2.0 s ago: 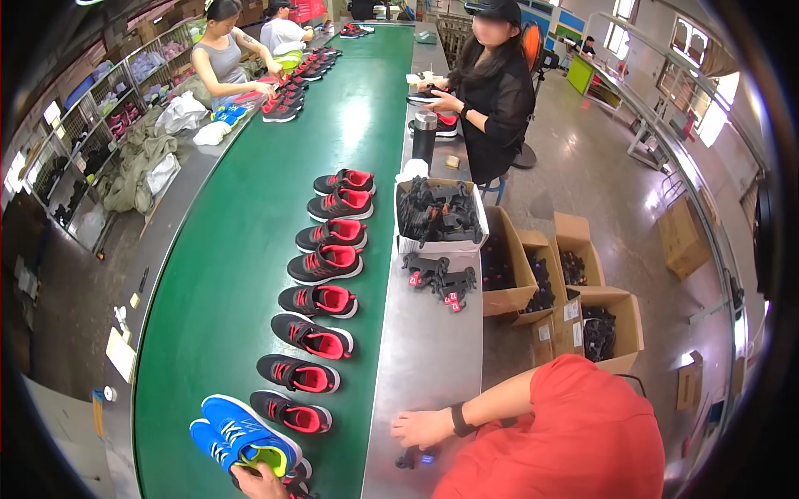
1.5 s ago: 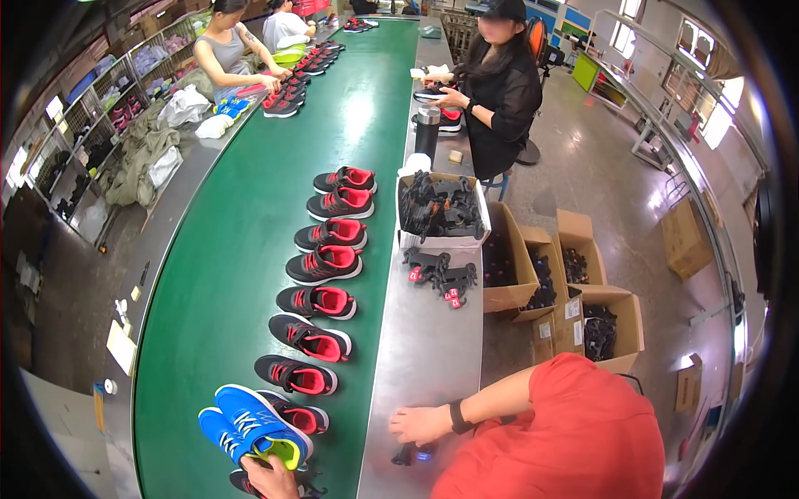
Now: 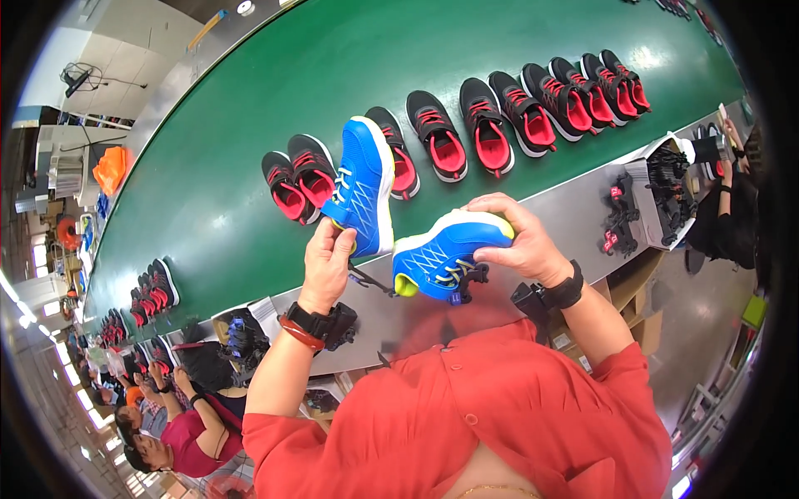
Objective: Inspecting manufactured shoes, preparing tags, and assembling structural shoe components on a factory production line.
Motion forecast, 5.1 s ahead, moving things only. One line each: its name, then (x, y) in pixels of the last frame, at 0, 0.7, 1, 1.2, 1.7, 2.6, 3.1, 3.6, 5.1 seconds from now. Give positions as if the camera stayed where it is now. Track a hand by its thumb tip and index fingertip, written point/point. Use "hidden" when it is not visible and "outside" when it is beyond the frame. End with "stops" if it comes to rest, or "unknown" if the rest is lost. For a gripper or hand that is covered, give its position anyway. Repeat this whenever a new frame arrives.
blue sneaker with lime lining: (362, 187) (332, 201) (278, 196) (280, 224) (204, 229) (200, 241) stops
blue sneaker with lime lining: (449, 253) (377, 234) (308, 212) (251, 218) (229, 214) (215, 225) stops
black and red sneaker: (287, 187) (287, 187) (287, 187) (287, 187) (287, 187) (271, 199) (265, 203) (257, 200) (264, 206)
gray shoe hanger with blue tag: hidden hidden hidden hidden hidden (286, 252) (284, 248) (267, 253) (267, 252)
left hand: (353, 227)/(354, 213) (358, 263)/(356, 233) (304, 244)/(301, 220) (256, 245)/(264, 232) (231, 236)/(226, 235) (283, 237)/(283, 221) (285, 240)/(286, 228) (279, 246)/(289, 219) (274, 264)/(290, 237)
right hand: (473, 261)/(468, 213) (414, 204)/(412, 174) (420, 202)/(417, 183) (470, 269)/(464, 245) (490, 289)/(482, 270) (315, 253)/(318, 261) (309, 253)/(308, 257) (297, 246)/(296, 256) (353, 211)/(336, 198)

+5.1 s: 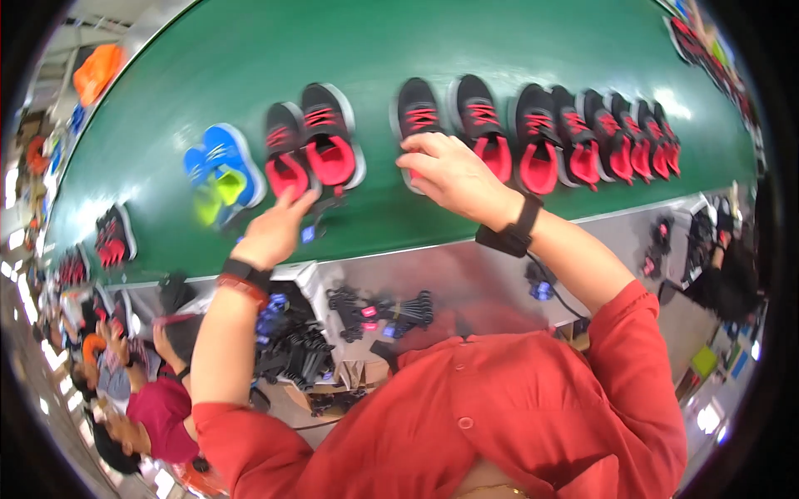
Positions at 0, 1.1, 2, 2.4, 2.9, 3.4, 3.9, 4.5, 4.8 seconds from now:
black and red sneaker: (287, 152) (269, 156) stops
black and red sneaker: (418, 119) (401, 150) (402, 142) (380, 149) (378, 151) (375, 131) (362, 143) stops
black and red sneaker: (481, 125) (481, 125) (481, 125) (448, 129) (432, 125) (422, 131) stops
black and red sneaker: (536, 138) (536, 138) (536, 138) (536, 138) (536, 138) (536, 138) (505, 135) (500, 140) (497, 140)
gray shoe hanger with blue tag: hidden (466, 221) (435, 225) (403, 208) (410, 209) (420, 210) stops
gray shoe hanger with blue tag: hidden hidden hidden hidden hidden hidden hidden (549, 230) (518, 220)
left hand: (285, 228)/(309, 196) (407, 209)/(411, 197) (401, 214)/(428, 187) (375, 225)/(395, 201) (380, 222)/(395, 206) (386, 207)/(406, 180) (466, 205)/(482, 179) (482, 200)/(488, 189) (483, 202)/(490, 190)
right hand: (417, 183)/(403, 164) (466, 234)/(468, 242) (442, 226)/(450, 239) (467, 183)/(466, 180) (440, 191)/(446, 183) (490, 194)/(486, 184) (573, 282)/(571, 264) (551, 238)/(544, 241) (514, 237)/(508, 239)

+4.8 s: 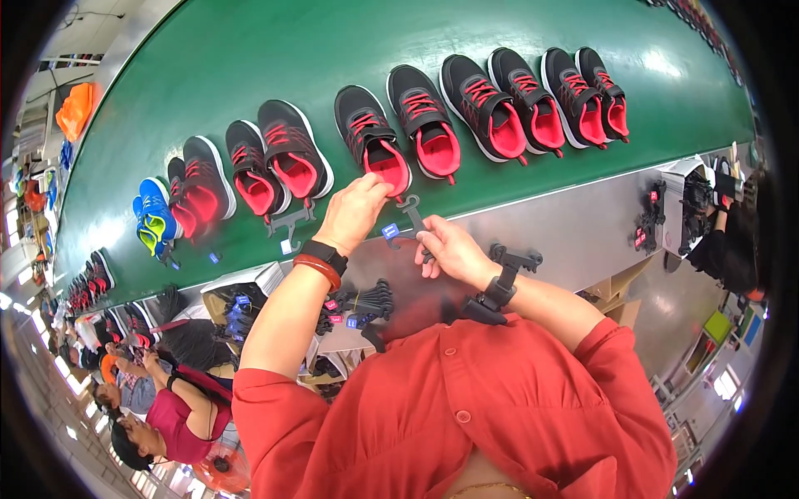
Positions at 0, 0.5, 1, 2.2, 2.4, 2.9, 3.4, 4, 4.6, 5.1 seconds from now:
black and red sneaker: (372, 141) (360, 139) (362, 150) (355, 136) stops
black and red sneaker: (423, 121) (423, 121) (409, 130) (392, 112) stops
black and red sneaker: (483, 107) (483, 107) (483, 107) (483, 107) (483, 107) (470, 118) (449, 120) (453, 121) (434, 126) (424, 127)
black and red sneaker: (526, 100) (526, 100) (526, 100) (526, 100) (526, 100) (526, 100) (526, 100) (508, 104) (501, 102) (498, 100)
gray shoe hanger with blue tag: (407, 221) (387, 232) (398, 216) (401, 199) stops
gray shoe hanger with blue tag: hidden hidden hidden hidden hidden hidden (497, 196) (491, 192) (485, 183) (483, 182)
left hand: (384, 201)/(389, 188) (380, 200)/(385, 188) (389, 214)/(408, 181) (367, 212)/(388, 173) (437, 199)/(456, 176) (477, 172)/(480, 165) (471, 172)/(474, 167) (470, 190)/(484, 162) (450, 198)/(465, 173) (452, 202)/(464, 181)
right hand: (420, 235)/(418, 236) (410, 238)/(409, 237) (456, 180)/(441, 162) (466, 170)/(456, 159) (526, 239)/(529, 228) (546, 250)/(550, 239) (502, 202)/(502, 200) (536, 157)/(519, 141) (509, 167)/(512, 158) (505, 162)/(506, 158)

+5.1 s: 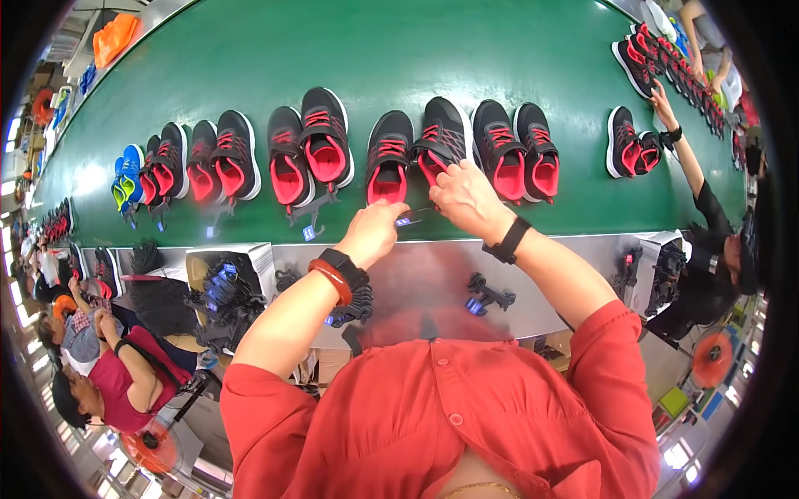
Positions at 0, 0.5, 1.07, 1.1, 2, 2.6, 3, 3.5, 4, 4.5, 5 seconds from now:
black and red sneaker: (388, 157) (371, 138) (335, 147) (335, 147) (335, 147) (335, 147) (335, 147) hidden hidden hidden hidden
black and red sneaker: (444, 141) (419, 133) (419, 133) (419, 133) (419, 133) (419, 133) (419, 133) hidden hidden hidden hidden
black and red sneaker: (499, 150) (499, 150) (484, 154) (483, 153) (485, 147) (468, 150) (462, 151) (475, 138) (439, 135) (423, 135) (422, 138)
black and red sneaker: (537, 151) (537, 151) (537, 151) (537, 151) (537, 151) (512, 144) (513, 146) (501, 138) (458, 138) stops
black and red sneaker: (622, 142) (622, 142) (622, 142) (622, 142) (622, 142) (622, 142) (622, 142) (622, 142) (612, 139) (614, 139) (553, 143)
black and red sneaker: (648, 152) (648, 152) (648, 152) (648, 152) (648, 152) (648, 152) (648, 152) (648, 152) (643, 149) (632, 158) (583, 155)
gray shoe hanger with blue tag: (412, 216) (432, 207) (432, 207) (432, 207) (432, 207) (432, 207) (432, 207) hidden hidden hidden hidden
gray shoe hanger with blue tag: hidden hidden (499, 293) (501, 291) (484, 232) (486, 210) (481, 210) (484, 208) (447, 207) stops
left hand: (383, 230)/(401, 213) (399, 198)/(420, 178) (478, 205)/(483, 196) (476, 206)/(482, 197) (470, 199)/(477, 191) (468, 215)/(482, 198) (454, 215)/(472, 200) (465, 204)/(482, 191) (438, 201)/(446, 193) (417, 205)/(434, 191) (418, 210)/(434, 189)
right hand: (442, 201)/(444, 198) (489, 254)/(490, 237) (509, 293)/(515, 289) (511, 291)/(517, 288) (499, 232)/(488, 228) (521, 203)/(520, 184) (515, 206)/(519, 195) (511, 193)/(510, 182) (594, 177)/(612, 153) (584, 184)/(598, 155) (528, 184)/(539, 177)

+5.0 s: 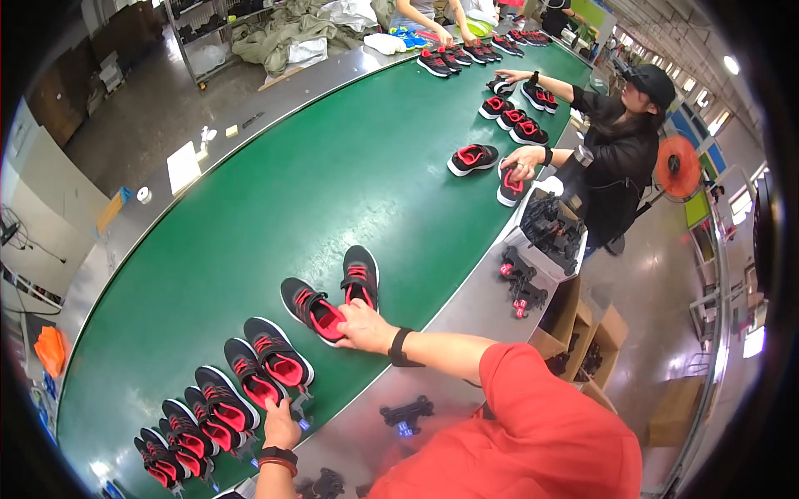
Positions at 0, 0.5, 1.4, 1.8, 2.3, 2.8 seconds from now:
black and red sneaker: (255, 373) (242, 385) stops
black and red sneaker: (315, 311) (305, 325) (301, 336) (309, 333) (295, 344) (301, 343)
black and red sneaker: (360, 278) (352, 301) (352, 301) (352, 301) (330, 305) (334, 307)
gray shoe hanger with blue tag: hidden hidden (356, 372) (365, 370) (336, 370) (342, 369)
left hand: (290, 421)/(288, 400) (315, 381)/(312, 361) (334, 367)/(330, 363) (357, 368)/(355, 346) (324, 383)/(329, 365) (327, 383)/(334, 368)
right hand: (338, 345)/(343, 330) (403, 409)/(394, 396) (364, 370)/(367, 372) (362, 360)/(367, 369) (353, 350)/(348, 339) (358, 354)/(355, 347)

